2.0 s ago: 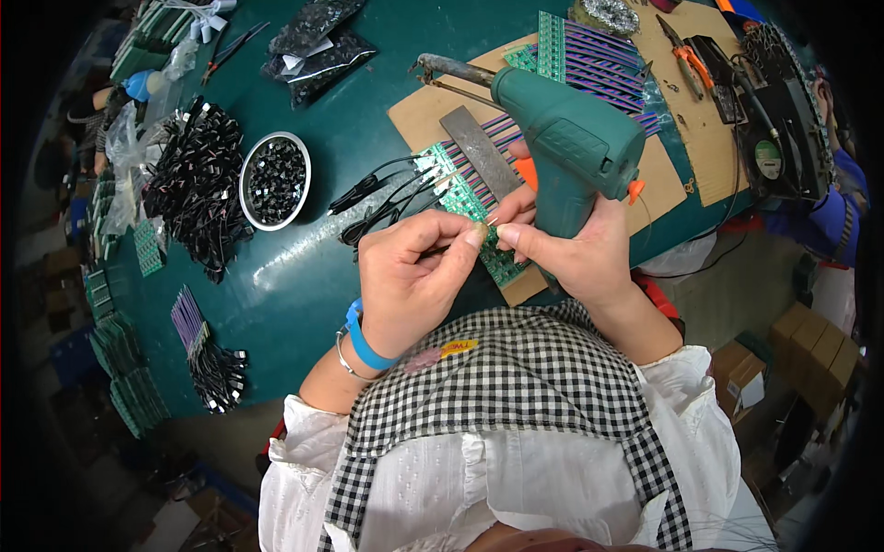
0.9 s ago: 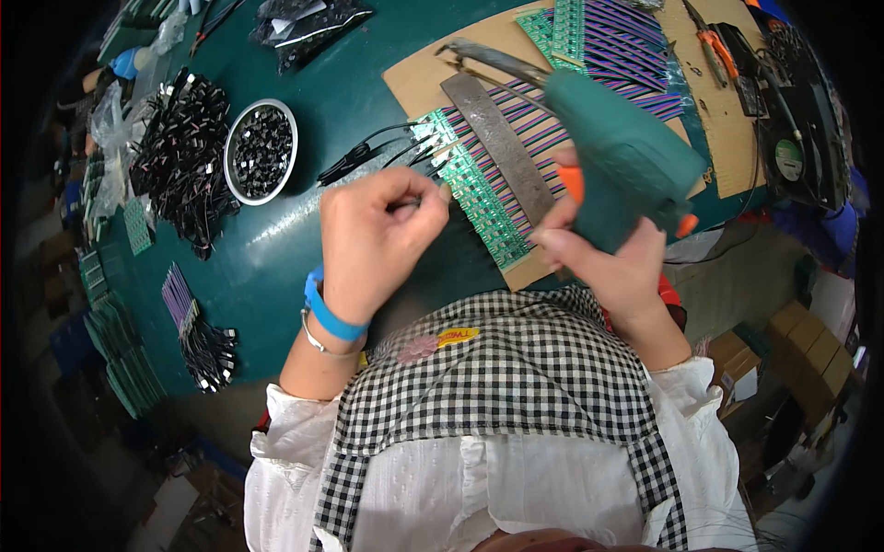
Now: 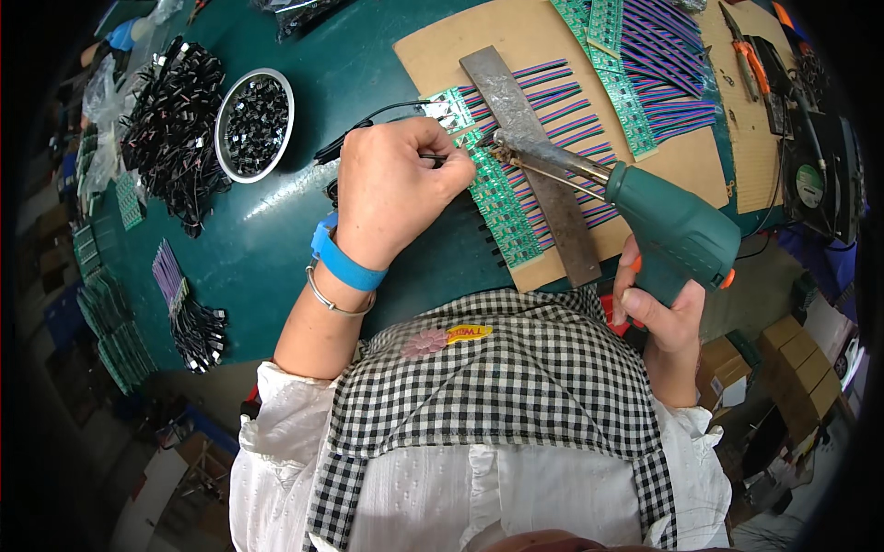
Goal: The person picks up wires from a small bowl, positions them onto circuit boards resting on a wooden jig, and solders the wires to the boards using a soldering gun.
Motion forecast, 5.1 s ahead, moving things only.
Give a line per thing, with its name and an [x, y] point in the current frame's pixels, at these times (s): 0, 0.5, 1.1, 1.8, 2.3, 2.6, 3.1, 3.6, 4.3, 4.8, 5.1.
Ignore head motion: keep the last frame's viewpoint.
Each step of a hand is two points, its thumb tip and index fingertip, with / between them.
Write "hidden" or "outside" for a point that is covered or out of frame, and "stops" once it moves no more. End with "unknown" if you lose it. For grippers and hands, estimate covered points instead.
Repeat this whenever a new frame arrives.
green soldering gun: [662, 221] [682, 212] [683, 206] [679, 225] [672, 229] [665, 232] [674, 225] [686, 217] [780, 81] [796, 100] [798, 113]
black USB cable: [434, 160] [434, 157] [434, 157] [439, 170] [436, 169] [438, 169] [438, 171] [438, 168] [366, 197] [388, 200] [388, 200]
left hand: [453, 154]/[444, 157] [453, 157]/[446, 157] [451, 151]/[442, 154] [465, 159]/[450, 163] [465, 161]/[445, 169] [466, 158]/[450, 165] [464, 158]/[448, 165] [463, 160]/[444, 168] [472, 163]/[455, 155] [235, 184]/[209, 181] [240, 197]/[227, 197]
right hand: [627, 298]/[639, 229] [651, 286]/[651, 219] [649, 285]/[653, 209] [641, 302]/[650, 227] [636, 305]/[644, 236] [629, 302]/[638, 242] [640, 300]/[648, 224] [643, 292]/[653, 216] [746, 98]/[752, 72] [749, 130]/[767, 96] [745, 149]/[777, 111]

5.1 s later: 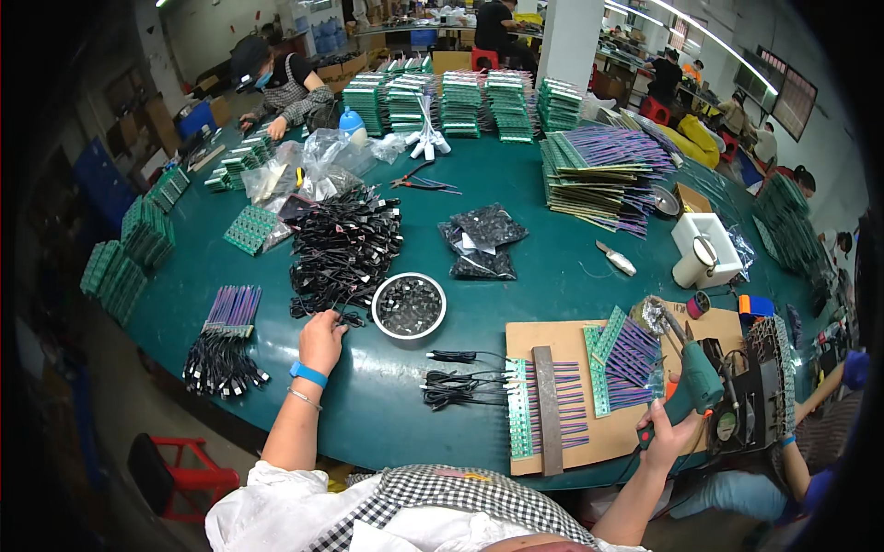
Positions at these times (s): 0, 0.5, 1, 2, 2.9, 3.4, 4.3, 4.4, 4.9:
green soldering gun: [696, 373] [704, 369] [630, 368] [609, 377] [599, 372] [594, 375] [583, 386] [580, 389] [627, 436]
black USB cable: [347, 320] [308, 292] [483, 368] [523, 425] [493, 408] [499, 412] [492, 419] [492, 420] [500, 393]
left hand: [345, 326]/[337, 317] [312, 286]/[311, 282] [491, 373]/[490, 364] [538, 429]/[537, 424] [526, 410]/[524, 415] [526, 413]/[521, 410] [521, 422]/[515, 421] [521, 423]/[513, 422] [511, 395]/[505, 393]
right hand: [659, 401]/[685, 378] [665, 405]/[688, 377] [581, 414]/[605, 377] [551, 422]/[577, 385] [547, 413]/[571, 378] [546, 413]/[567, 379] [534, 430]/[553, 395] [532, 433]/[555, 394] [590, 467]/[606, 432]

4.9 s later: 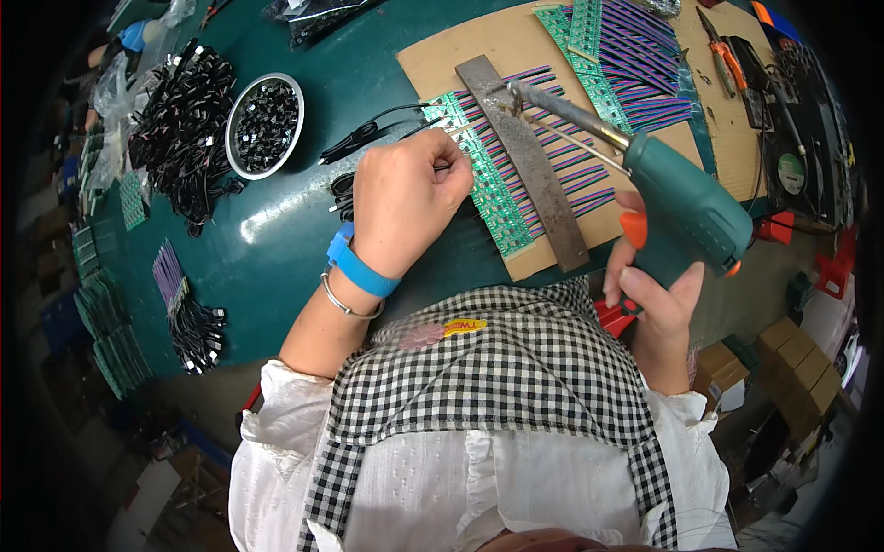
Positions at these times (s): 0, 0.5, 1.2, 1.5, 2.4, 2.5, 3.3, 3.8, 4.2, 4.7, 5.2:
green soldering gun: [680, 200] [651, 224] [678, 212] [674, 221] [649, 232] [649, 232] [648, 229] [688, 208] [790, 117] [762, 64] [829, 115]
black USB cable: [442, 166] [445, 167] [443, 167] [443, 172] [447, 176] [447, 177] [446, 175] [444, 176] [353, 207] [388, 202] [388, 202]
black USB cable: hidden hidden hidden hidden hidden hidden hidden hidden hidden [206, 213] [243, 195]
left hand: [460, 160]/[451, 161] [459, 160]/[450, 163] [456, 159]/[448, 164] [468, 165]/[455, 164] [470, 166]/[458, 167] [469, 166]/[457, 168] [469, 167]/[456, 168] [467, 165]/[454, 169] [465, 172]/[456, 171] [332, 182]/[315, 167] [262, 192]/[243, 189]
right hand: [631, 265]/[641, 188] [620, 291]/[625, 230] [637, 281]/[639, 217] [637, 287]/[643, 218] [618, 291]/[625, 246] [620, 289]/[628, 245] [621, 297]/[623, 239] [651, 274]/[658, 205] [749, 143]/[745, 96] [718, 89]/[734, 61] [780, 164]/[801, 115]

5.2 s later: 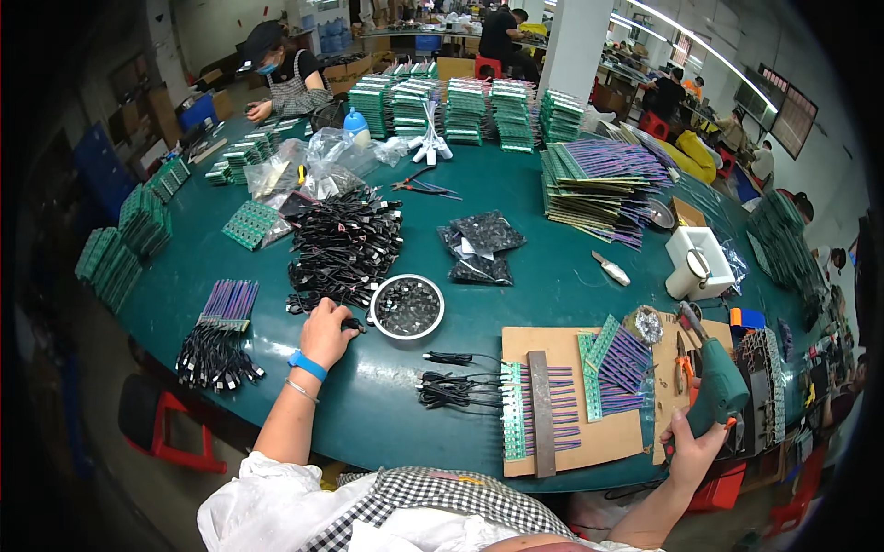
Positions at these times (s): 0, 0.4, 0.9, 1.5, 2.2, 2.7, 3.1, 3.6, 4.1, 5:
green soldering gun: [718, 373] [686, 368] [598, 370] [627, 380] [599, 386] [604, 407] [620, 387] [594, 376] [580, 378] [589, 387]
black USB cable: [351, 324] [337, 317] [514, 406] [534, 413] [526, 424] [522, 420] [498, 398] [504, 420] [511, 408] [511, 419]
left hand: [356, 333]/[348, 319] [344, 320]/[339, 313] [498, 408]/[505, 387] [489, 400]/[490, 390] [531, 427]/[530, 428] [533, 427]/[535, 422] [519, 405]/[519, 404] [520, 405]/[519, 405] [513, 406]/[512, 409] [523, 423]/[520, 422]
right hand: [680, 410]/[701, 381] [648, 412]/[671, 379] [547, 426]/[575, 381] [565, 418]/[600, 382] [540, 423]/[570, 388] [543, 420]/[556, 411] [560, 409]/[581, 391] [542, 410]/[565, 378] [536, 409]/[546, 397] [540, 421]/[568, 391]

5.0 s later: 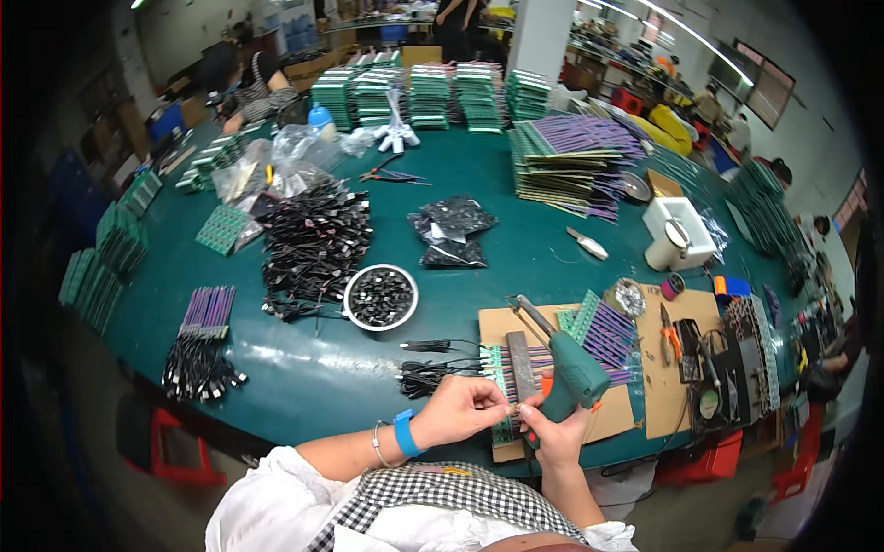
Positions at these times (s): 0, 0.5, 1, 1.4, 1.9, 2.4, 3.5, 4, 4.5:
green soldering gun: [573, 364] [585, 369] [618, 425] [602, 438] [592, 441] [609, 435] [601, 444] [596, 449] [613, 435]
black USB cable: [495, 404] [476, 409] [458, 401] [466, 395] [466, 396] [466, 396] [471, 404] stops
left hand: [509, 406]/[506, 405] [499, 413]/[497, 413] [490, 395]/[483, 395] stops
right hand: [526, 403]/[552, 369] [542, 400]/[561, 372] [592, 456]/[595, 425] [575, 474]/[584, 440] [565, 477]/[573, 449] [580, 474]/[589, 437] [573, 480]/[581, 445] [567, 486]/[575, 455] [584, 474]/[586, 440]

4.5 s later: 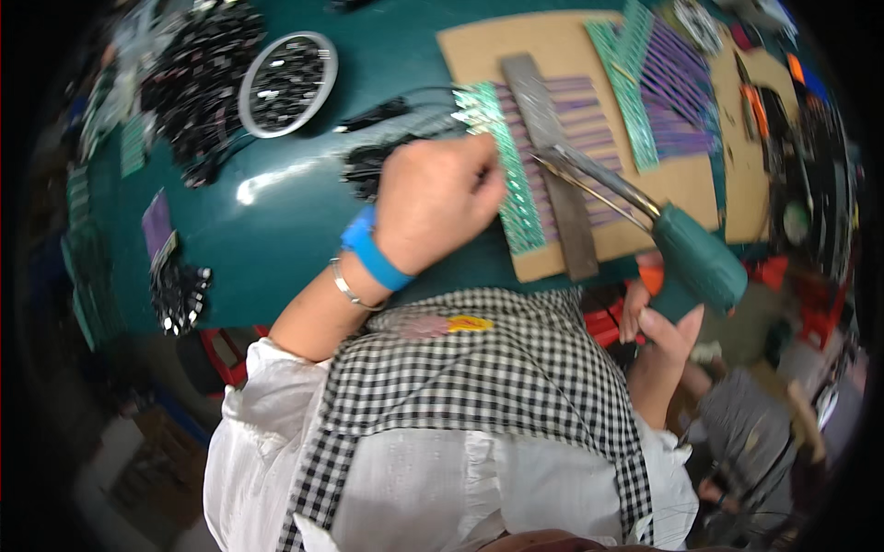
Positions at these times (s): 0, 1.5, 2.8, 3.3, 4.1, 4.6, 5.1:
green soldering gun: [691, 255] [704, 203] [654, 156] [627, 159] [672, 271] [668, 268] [687, 268]
black USB cable: [482, 177] [418, 186] hidden hidden hidden hidden hidden
black USB cable: hidden [243, 173] [479, 225] [475, 221] [476, 169] [478, 169] [482, 176]
left hand: [501, 172]/[489, 172] [262, 174]/[253, 165] [527, 223]/[523, 216] [517, 218]/[508, 215] [493, 172]/[484, 171] stops
right hand: [646, 313]/[650, 248] [662, 272]/[667, 208] [570, 226]/[603, 150] [551, 231]/[570, 180] [630, 329]/[647, 271] [626, 323]/[637, 272] [642, 324]/[656, 259]

